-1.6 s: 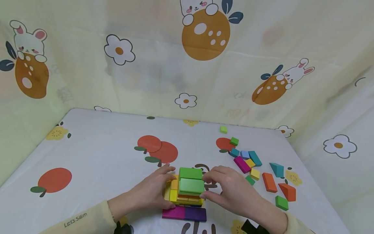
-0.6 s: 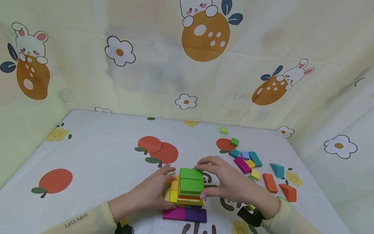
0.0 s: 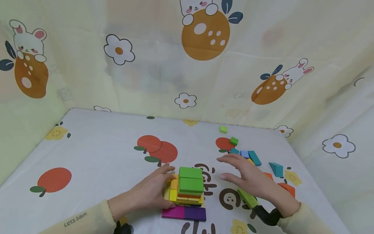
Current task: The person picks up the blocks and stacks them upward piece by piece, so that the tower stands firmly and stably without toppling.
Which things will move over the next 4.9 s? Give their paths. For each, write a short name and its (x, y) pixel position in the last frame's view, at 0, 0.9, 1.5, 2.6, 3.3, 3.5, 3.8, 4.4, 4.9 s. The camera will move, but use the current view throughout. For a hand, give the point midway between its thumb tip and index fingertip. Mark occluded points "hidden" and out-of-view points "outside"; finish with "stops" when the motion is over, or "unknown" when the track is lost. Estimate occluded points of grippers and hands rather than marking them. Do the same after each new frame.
lime rectangular block: (248, 198) (247, 196) (231, 197) (237, 168) (191, 170) stops
right hand: (224, 168) (249, 201) (241, 198) (246, 173) (206, 170) (206, 171) (206, 172) (206, 171) (229, 155)

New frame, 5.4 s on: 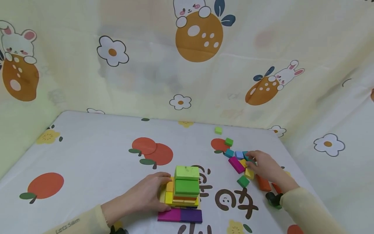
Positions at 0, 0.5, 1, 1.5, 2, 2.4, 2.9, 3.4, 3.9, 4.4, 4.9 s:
magenta rectangular block: (237, 165) (236, 163) (225, 172) (222, 176) (205, 169) (188, 184) stops
right hand: (249, 159) (242, 167) (235, 174) (232, 177) (219, 171) (203, 184) (202, 185) (200, 177) (196, 175) (198, 173) (236, 145)

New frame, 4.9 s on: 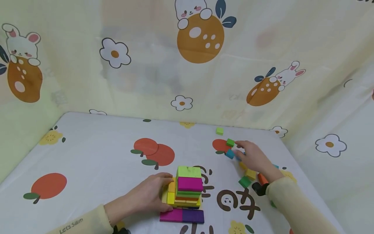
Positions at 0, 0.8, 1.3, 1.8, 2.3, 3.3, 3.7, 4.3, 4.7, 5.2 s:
lime cube: (220, 131) (218, 132) (217, 148) (214, 169) (214, 170) (198, 160) (185, 168) stops
right hand: (237, 145) (222, 133) (220, 149) (218, 167) (222, 170) (207, 160) (195, 167) (194, 168) (193, 168) (201, 154)

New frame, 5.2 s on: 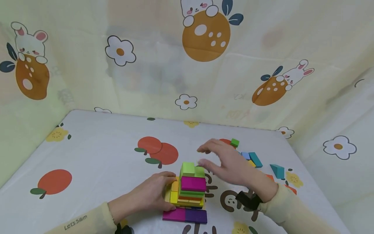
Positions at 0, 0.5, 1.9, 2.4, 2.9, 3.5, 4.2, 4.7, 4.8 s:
green cube: (235, 142) (235, 142) (217, 177) (217, 176) (209, 163) (201, 169) stops
right hand: (205, 154) (242, 138) (225, 177) (225, 177) (218, 164) (211, 169) (209, 170) (223, 150) (231, 145)

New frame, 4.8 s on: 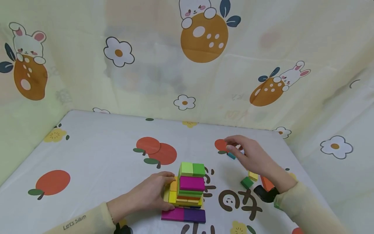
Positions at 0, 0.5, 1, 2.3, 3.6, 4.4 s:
teal cube: (231, 155) (232, 155) (220, 174) (222, 175) (187, 181) (187, 180)
right hand: (229, 145) (236, 156) (225, 174) (230, 176) (198, 181) (190, 182)

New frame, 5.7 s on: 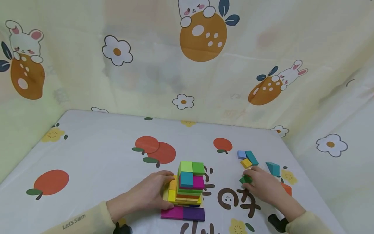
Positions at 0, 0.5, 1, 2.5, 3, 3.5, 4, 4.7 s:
left hand: (182, 190) (182, 190) (189, 175) (193, 171) (193, 172) (193, 172) (190, 174) (193, 176)
right hand: (247, 179) (232, 167) (210, 167) (205, 167) (206, 167) (205, 166) (208, 163) (207, 166)

